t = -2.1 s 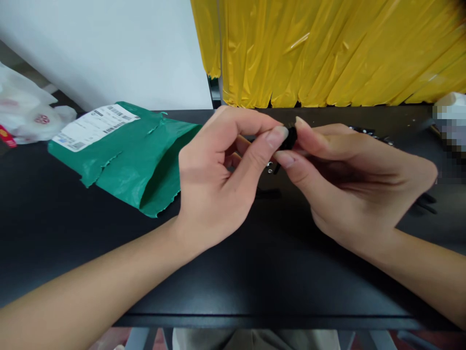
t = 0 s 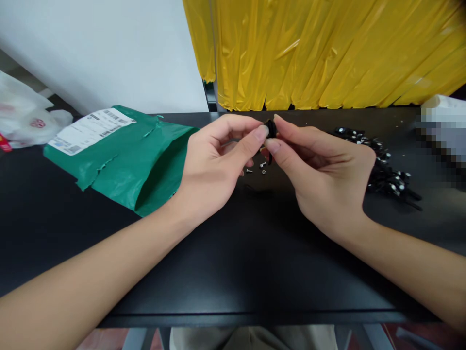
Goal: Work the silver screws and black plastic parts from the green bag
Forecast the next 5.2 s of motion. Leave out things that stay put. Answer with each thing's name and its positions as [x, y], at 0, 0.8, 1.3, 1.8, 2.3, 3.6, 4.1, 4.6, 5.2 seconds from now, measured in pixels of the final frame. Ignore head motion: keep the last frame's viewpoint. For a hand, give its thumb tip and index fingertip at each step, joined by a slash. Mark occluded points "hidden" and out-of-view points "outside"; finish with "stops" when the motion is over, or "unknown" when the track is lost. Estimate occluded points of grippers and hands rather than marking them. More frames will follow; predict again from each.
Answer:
black plastic clip with screw: [271, 130] [269, 131] [277, 157] [273, 169] [263, 146] [249, 133] hidden hidden hidden
left hand: [290, 128]/[265, 136] [291, 125]/[268, 139] [253, 152]/[250, 158] [244, 164]/[248, 166] [274, 150]/[263, 148] [243, 138]/[248, 133] [245, 141]/[249, 134] [250, 139]/[253, 134] [261, 132]/[265, 124]
right hand: [268, 145]/[270, 122] [267, 145]/[270, 123] [269, 149]/[266, 150] [266, 165]/[262, 170] [261, 153]/[265, 142] [253, 188]/[238, 189] [340, 123]/[334, 126] [324, 130]/[323, 133] [278, 125]/[274, 115]

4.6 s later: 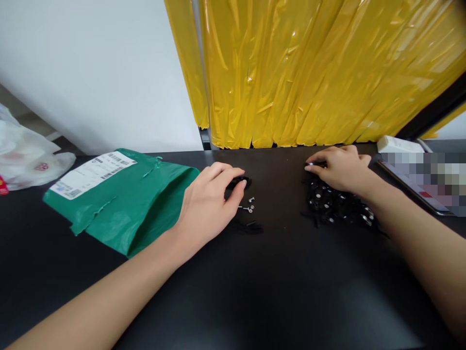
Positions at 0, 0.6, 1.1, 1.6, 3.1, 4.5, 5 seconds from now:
black plastic clip with screw: hidden [264, 185] [252, 187] [256, 185] [263, 193] [261, 186] [260, 186]
left hand: [240, 181]/[243, 175] [247, 181]/[250, 174] [252, 182]/[249, 187] [256, 181]/[255, 185] [264, 175]/[257, 181] [258, 174]/[259, 189] [257, 173]/[258, 188]
right hand: [305, 165]/[305, 167] [259, 178]/[256, 170] [253, 191]/[254, 183] [253, 196]/[257, 185] [255, 208]/[266, 199] [257, 196]/[263, 188] [258, 197]/[266, 187]

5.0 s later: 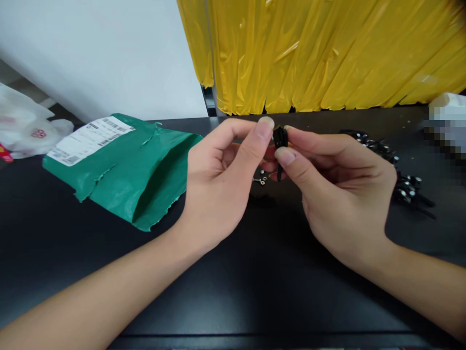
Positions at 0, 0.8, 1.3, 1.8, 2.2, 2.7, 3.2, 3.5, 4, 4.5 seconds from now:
black plastic clip with screw: [280, 141] [284, 139] [280, 139] [281, 139] [280, 140] [282, 139] [279, 144] [275, 158] [271, 168] [273, 171]
left hand: [277, 124]/[277, 146] [283, 124]/[281, 135] [273, 119]/[275, 151] [287, 125]/[277, 145] [278, 132]/[277, 148] [272, 125]/[276, 148] [245, 140]/[242, 152] [247, 156]/[246, 163] [239, 166]/[246, 169] [241, 166]/[246, 170]
right hand: [277, 157]/[292, 137] [276, 155]/[295, 136] [275, 154]/[288, 136] [276, 153]/[287, 136] [276, 153]/[288, 135] [277, 150]/[289, 132] [278, 147]/[282, 136] [271, 152]/[272, 151] [267, 161]/[263, 162] [268, 165]/[265, 170]

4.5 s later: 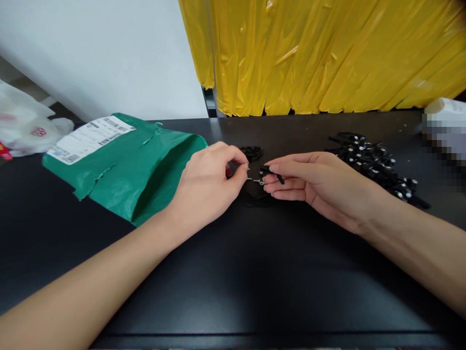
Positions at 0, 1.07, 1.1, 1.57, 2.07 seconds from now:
black plastic clip with screw: [272, 172] [270, 154] [270, 154] [268, 157] [245, 146]
left hand: [241, 167]/[246, 170] [269, 152]/[268, 161] [269, 153]/[268, 160] [259, 171]/[253, 174] [244, 158]/[244, 150]
right hand: [268, 166]/[265, 171] [266, 162]/[266, 149] [265, 162]/[266, 149] [269, 160]/[271, 150] [261, 189]/[247, 184]

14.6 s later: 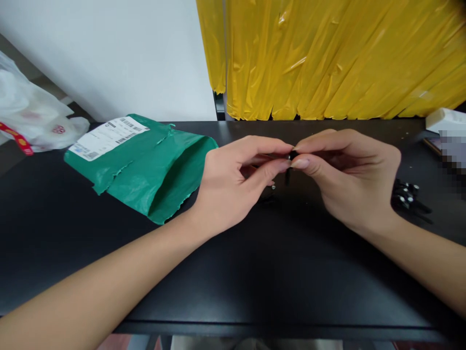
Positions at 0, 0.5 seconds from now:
right hand: [284, 161]/[297, 154] [284, 157]/[297, 143]

